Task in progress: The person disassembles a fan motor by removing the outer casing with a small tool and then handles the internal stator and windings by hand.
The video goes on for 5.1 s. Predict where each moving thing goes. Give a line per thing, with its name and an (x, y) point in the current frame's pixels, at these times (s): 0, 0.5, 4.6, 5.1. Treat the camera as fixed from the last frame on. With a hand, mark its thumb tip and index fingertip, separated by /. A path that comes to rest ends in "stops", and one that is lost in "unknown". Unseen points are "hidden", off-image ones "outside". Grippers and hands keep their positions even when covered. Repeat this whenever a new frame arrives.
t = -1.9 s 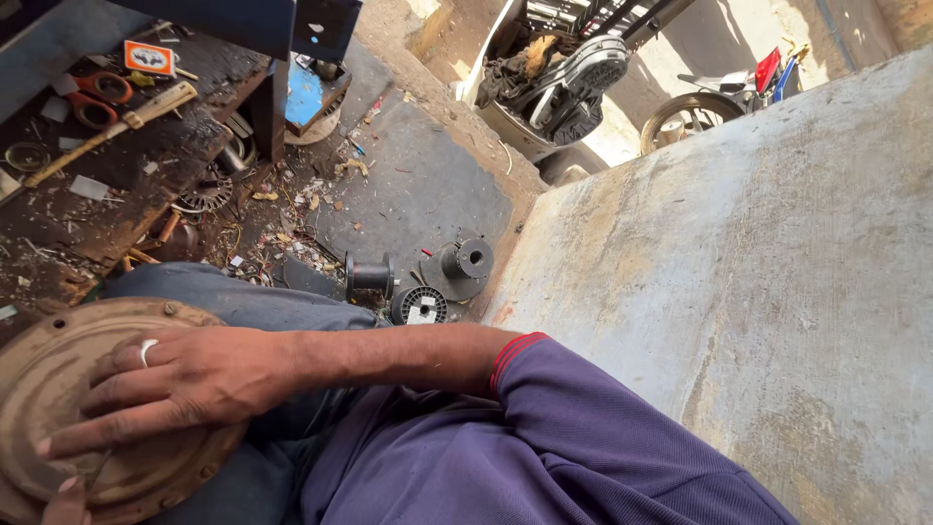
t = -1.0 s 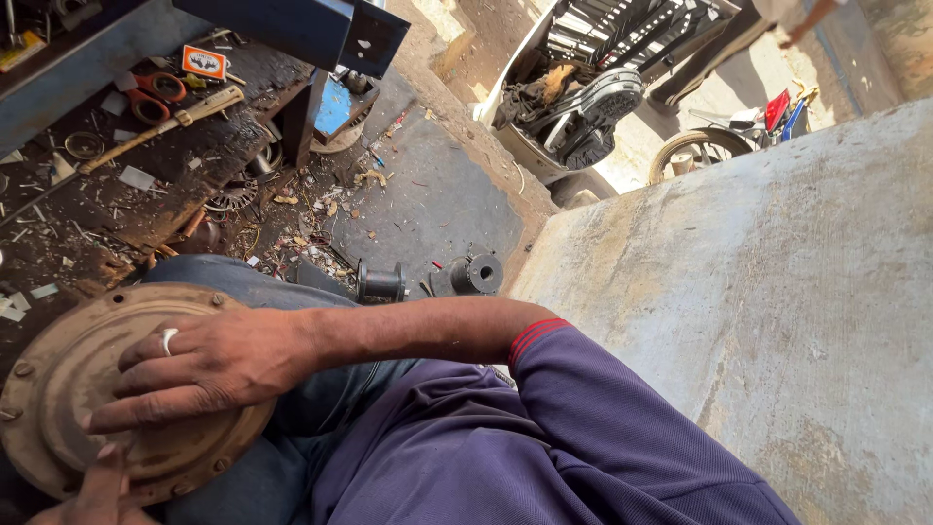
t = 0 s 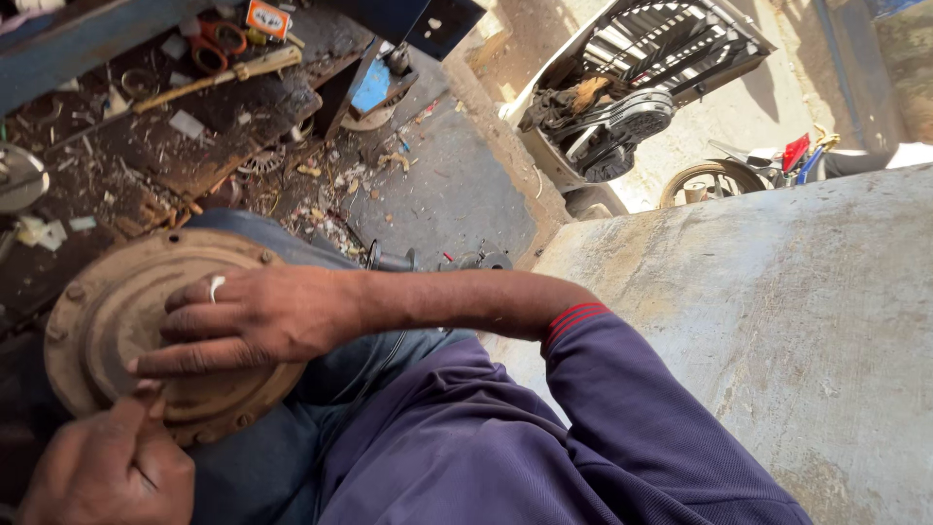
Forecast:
left hand: (152, 416)/(142, 387) (166, 385)/(158, 367) unknown

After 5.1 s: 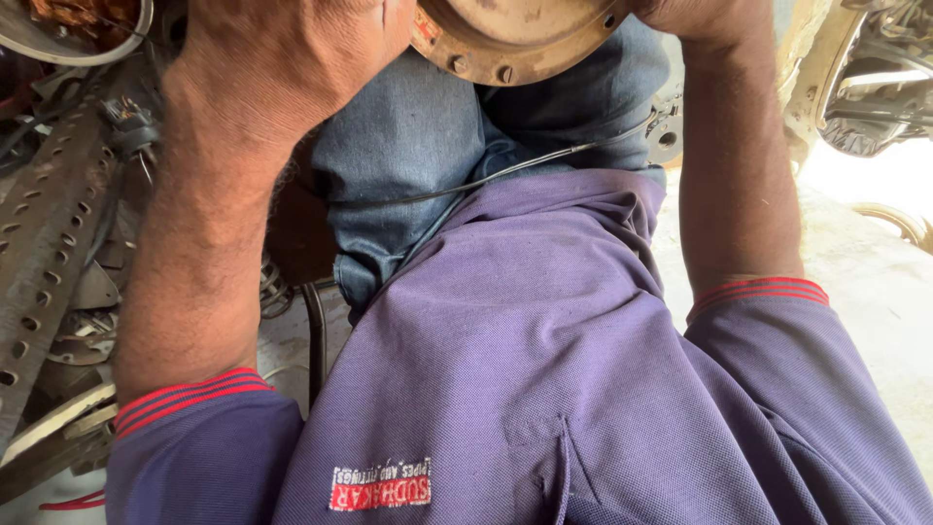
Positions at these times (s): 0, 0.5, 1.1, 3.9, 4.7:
round brown fan motor: hidden (560, 1) outside (548, 8) (550, 3)

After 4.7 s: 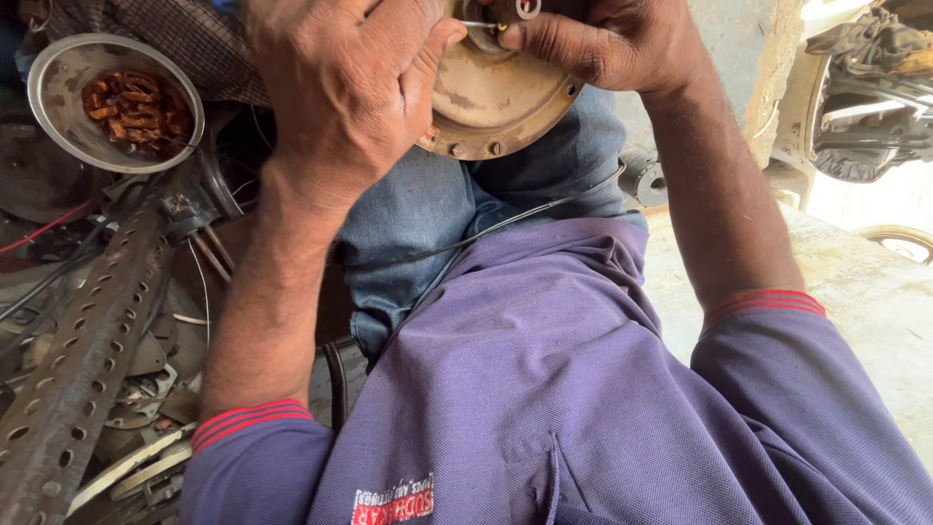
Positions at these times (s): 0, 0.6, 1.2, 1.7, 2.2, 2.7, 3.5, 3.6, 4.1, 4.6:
round brown fan motor: (488, 70) (477, 47) (476, 59) (481, 68) (483, 70) (486, 73) (485, 72) (485, 71) (483, 68) (486, 77)
blue-handled screwdriver: (466, 23) (302, 138) (353, 61) (457, 39) (456, 36) (463, 41) (466, 34) (464, 31) (260, 91) (285, 100)
left hand: (452, 37)/(436, 9) (438, 40)/(441, 55) (451, 61)/(418, 63) (442, 61)/(405, 59) (446, 56)/(410, 58) (441, 57)/(417, 43) (446, 45)/(420, 36) (444, 45)/(419, 35) (432, 22)/(421, 29) (444, 44)/(433, 69)
right hand: (527, 42)/(522, 27) (494, 33)/outside (502, 37)/(498, 1) (505, 40)/(500, 10) (506, 41)/(500, 8) (513, 44)/(507, 16) (507, 35)/(526, 37) (506, 33)/(526, 37) (505, 30)/(524, 33) (501, 35)/(498, 20)

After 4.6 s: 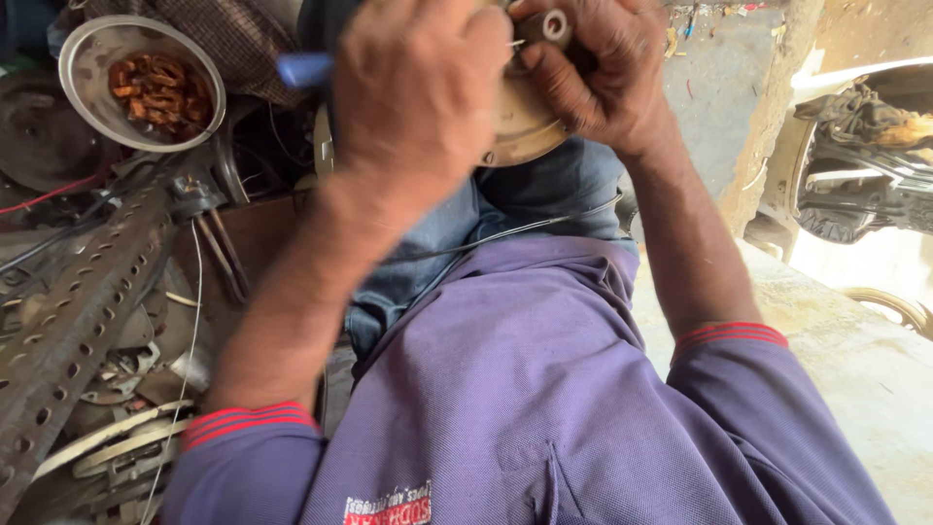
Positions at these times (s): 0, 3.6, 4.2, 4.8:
round brown fan motor: (518, 80) hidden (562, 101) (508, 90)
blue-handled screwdriver: (321, 69) hidden (345, 86) (330, 56)
left hand: (486, 41)/(471, 63) (441, 52)/(439, 69) (522, 24)/(512, 47) (467, 51)/(464, 55)

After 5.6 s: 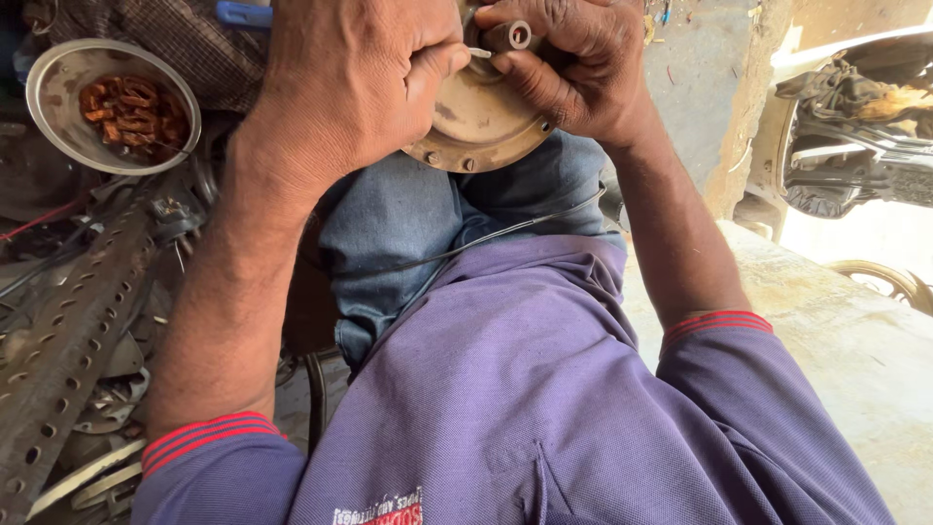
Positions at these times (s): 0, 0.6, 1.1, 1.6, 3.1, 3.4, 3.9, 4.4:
round brown fan motor: (484, 80) (478, 51) (485, 66) (508, 65) (479, 78) (469, 81) (466, 81) (483, 82)
blue-handled screwdriver: (262, 16) (273, 39) (271, 75) (412, 76) (259, 20) (247, 19) (242, 21) (268, 67)
left hand: (462, 56)/(433, 57) (460, 82)/(442, 81) (453, 105)/(439, 100) (407, 82)/(397, 70) (457, 40)/(421, 57) (447, 52)/(414, 56) (436, 53)/(419, 45) (439, 19)/(439, 26)
right hand: (500, 53)/(493, 22) (503, 85)/(491, 49) (501, 114)/(493, 73) (511, 96)/(522, 56) (488, 51)/(481, 20) (485, 53)/(479, 25) (487, 56)/(482, 33) (481, 40)/(476, 28)

